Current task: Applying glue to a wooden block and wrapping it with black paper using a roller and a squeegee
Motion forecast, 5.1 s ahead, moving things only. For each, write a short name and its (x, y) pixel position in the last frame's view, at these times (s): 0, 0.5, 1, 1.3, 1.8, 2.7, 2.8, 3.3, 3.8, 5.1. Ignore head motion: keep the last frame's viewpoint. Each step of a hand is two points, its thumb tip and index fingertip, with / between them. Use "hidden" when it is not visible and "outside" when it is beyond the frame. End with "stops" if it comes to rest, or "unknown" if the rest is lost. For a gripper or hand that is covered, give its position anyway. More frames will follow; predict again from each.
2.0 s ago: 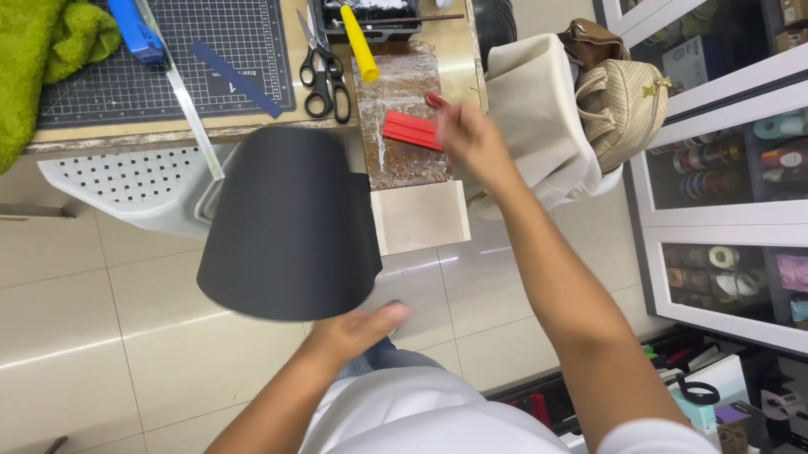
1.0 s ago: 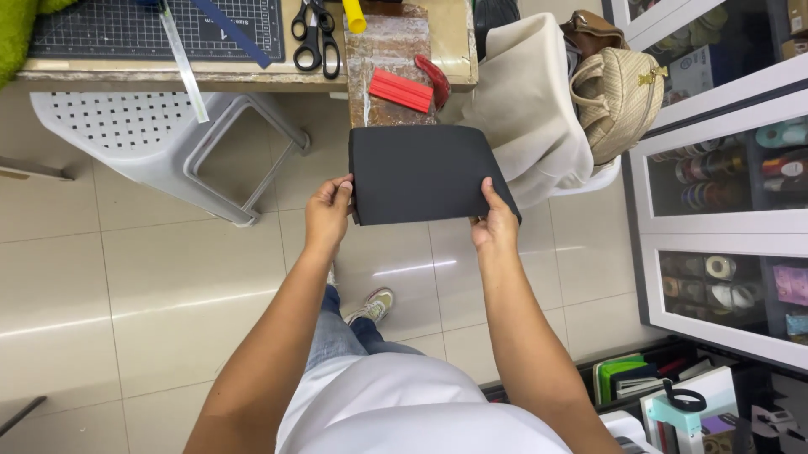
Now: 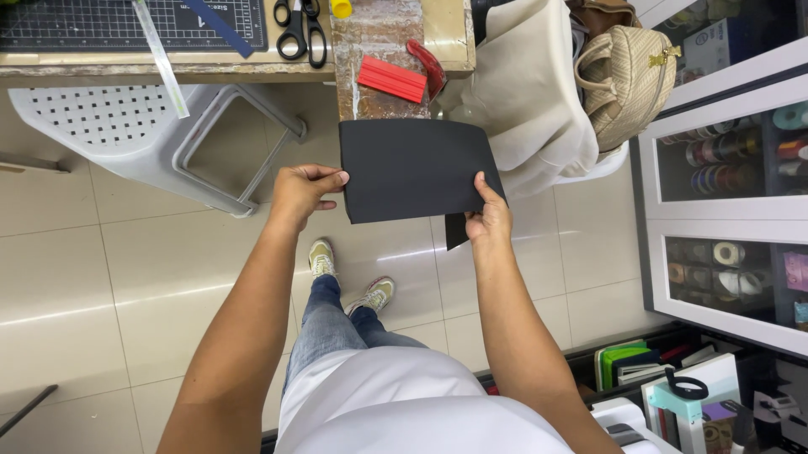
black paper sheet: (414, 170) (413, 170) (397, 173) (394, 173) (386, 170) (383, 163) (382, 165) (380, 161) (382, 169) (387, 162)
red squeegee: (391, 79) (391, 79) (391, 79) (391, 79) (386, 80) (355, 167) (353, 150) (346, 171) (351, 186) (370, 189)
left hand: (346, 180)/(340, 172) (357, 178)/(340, 173) (422, 187)/(401, 149) (457, 180)/(452, 146) (416, 194)/(413, 174) (353, 149)/(333, 142) (352, 141)/(333, 135) (352, 136)/(330, 132) (355, 126)/(332, 131) (339, 166)/(341, 172)
right hand: (475, 169)/(482, 179) (476, 176)/(475, 189) (510, 247)/(489, 252) (511, 225)/(495, 228) (396, 93)/(398, 73) (349, 169)/(340, 156) (349, 153)/(341, 141) (343, 170)/(337, 162) (346, 178)/(341, 169) (371, 200)/(377, 171)

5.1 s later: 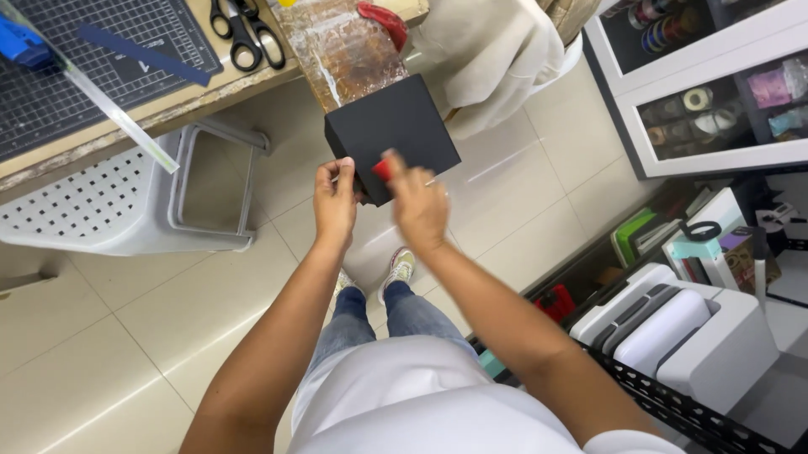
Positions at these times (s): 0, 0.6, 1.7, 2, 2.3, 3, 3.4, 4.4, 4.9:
red squeegee: (385, 170) (432, 138) (423, 89) (440, 126) (386, 163) (453, 145) (446, 137) (435, 153) (493, 132)
left hand: (350, 160)/(351, 165) (346, 158)/(347, 161) (329, 154)/(343, 156) (333, 149)/(344, 154) (342, 150)/(345, 155) (408, 182)/(409, 142) (405, 184)/(341, 155) (395, 189)/(342, 158) (408, 190)/(354, 142)
right hand: (396, 180)/(393, 150) (430, 154)/(437, 124) (413, 115)/(419, 80) (430, 145)/(434, 118) (402, 177)/(396, 156) (455, 160)/(462, 129) (452, 150)/(454, 119) (436, 167)/(435, 139) (484, 149)/(500, 122)

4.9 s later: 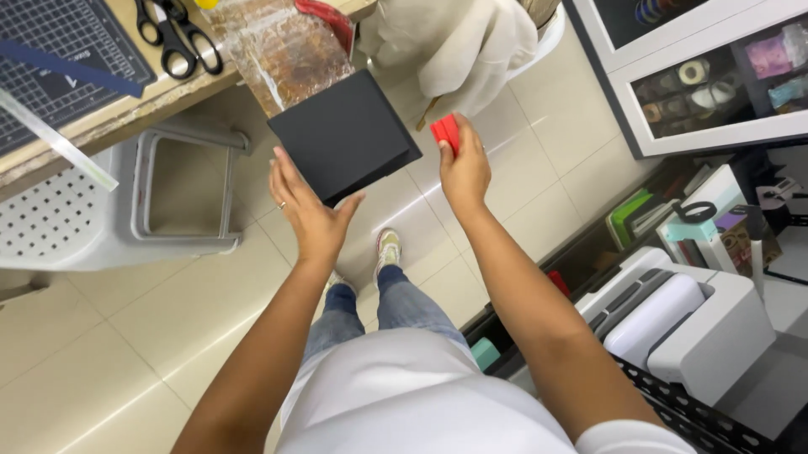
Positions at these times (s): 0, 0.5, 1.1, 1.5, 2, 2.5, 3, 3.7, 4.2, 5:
black paper sheet: (345, 136) (344, 151) (345, 150) (337, 152) (341, 150) (342, 145) (344, 151) (344, 151) (340, 148) (327, 151)
red squeegee: (446, 132) (441, 144) (372, 110) (351, 91) (335, 147) (305, 156) (283, 136) (327, 115) (285, 132) (363, 92)
left hand: (357, 198)/(288, 154) (387, 121)/(395, 120) (346, 132)/(330, 90) (346, 168)/(260, 152) (361, 169)/(278, 144) (359, 176)/(277, 146) (356, 176)/(281, 151) (346, 161)/(279, 148) (344, 159)/(276, 147) (280, 182)/(285, 163)
right hand: (437, 150)/(450, 122) (437, 152)/(442, 130) (384, 112)/(369, 104) (361, 98)/(347, 89) (345, 139)/(331, 134) (320, 156)/(299, 151) (295, 140)/(278, 132) (334, 115)/(331, 105) (296, 135)/(290, 124) (357, 115)/(358, 85)

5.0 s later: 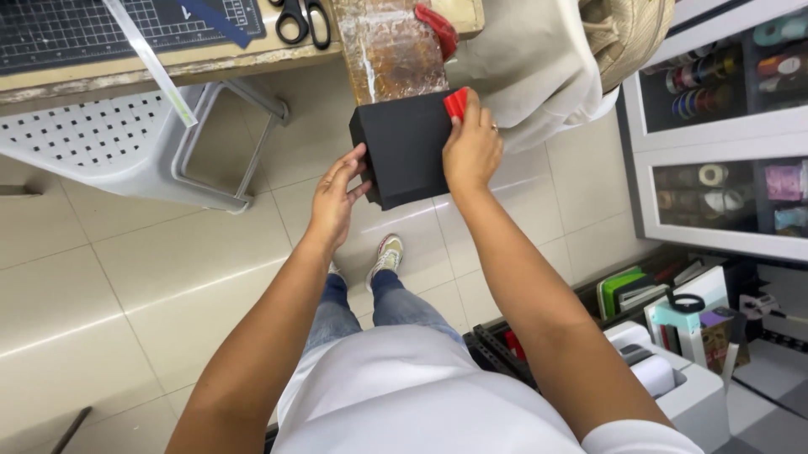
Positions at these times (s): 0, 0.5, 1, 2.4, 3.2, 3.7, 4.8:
red squeegee: (457, 105) (394, 191) (384, 190) (435, 163) (379, 188) (444, 169) (479, 175)
left hand: (354, 165)/(362, 148) (350, 164)/(363, 148) (348, 163)/(362, 148) (403, 203)/(363, 151) (398, 198)/(363, 154) (403, 197)/(363, 153) (461, 137)/(467, 138)
right hand: (443, 124)/(455, 97) (404, 188)/(394, 170) (394, 184)/(382, 172) (437, 176)/(446, 154) (393, 201)/(398, 175) (440, 186)/(448, 165) (476, 183)/(477, 162)

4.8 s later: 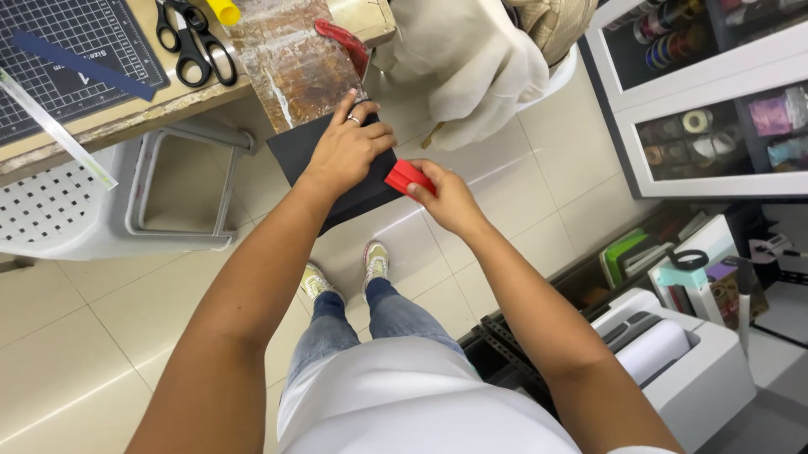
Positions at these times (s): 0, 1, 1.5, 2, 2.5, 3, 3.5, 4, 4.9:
red squeegee: (409, 179) (361, 116) (331, 129) (283, 152) (374, 118) (291, 152) (316, 143) (385, 166) (354, 191)
left hand: (384, 144)/(392, 143) (357, 215)/(314, 164) (357, 213)/(263, 167) (354, 214)/(258, 170) (360, 217)/(272, 167) (308, 221)/(290, 179) (292, 226)/(289, 181) (294, 228)/(292, 181) (347, 218)/(286, 183)
right hand: (407, 187)/(404, 166) (369, 115)/(358, 105) (337, 131)/(331, 120) (290, 152)/(278, 142) (372, 140)/(373, 108) (308, 159)/(311, 130) (323, 157)/(324, 124) (377, 185)/(387, 160) (370, 199)/(373, 172)

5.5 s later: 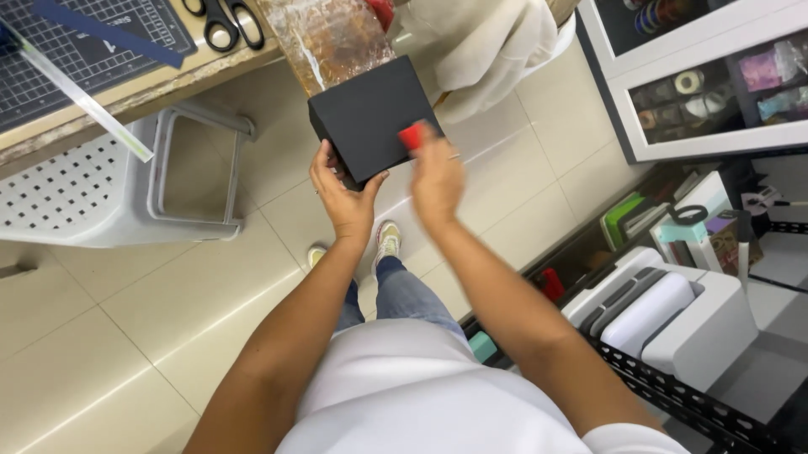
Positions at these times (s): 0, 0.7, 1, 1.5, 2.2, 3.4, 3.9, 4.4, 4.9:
red squeegee: (414, 136) (456, 123) (421, 130) (385, 88) (382, 126) (331, 114) (408, 112) (406, 71) (370, 26)
left hand: (384, 180)/(324, 144) (385, 178)/(320, 145) (385, 178)/(317, 145) (387, 176)/(317, 142) (389, 178)/(320, 145) (388, 178)/(318, 154) (394, 177)/(375, 130) (398, 173)/(378, 131) (402, 173)/(380, 129)
right hand: (412, 157)/(415, 136) (448, 146)/(446, 127) (423, 147)/(423, 126) (399, 96)/(385, 87) (398, 129)/(381, 123) (349, 121)/(335, 114) (421, 112)/(409, 106) (423, 77)/(409, 70) (382, 37)/(365, 15)

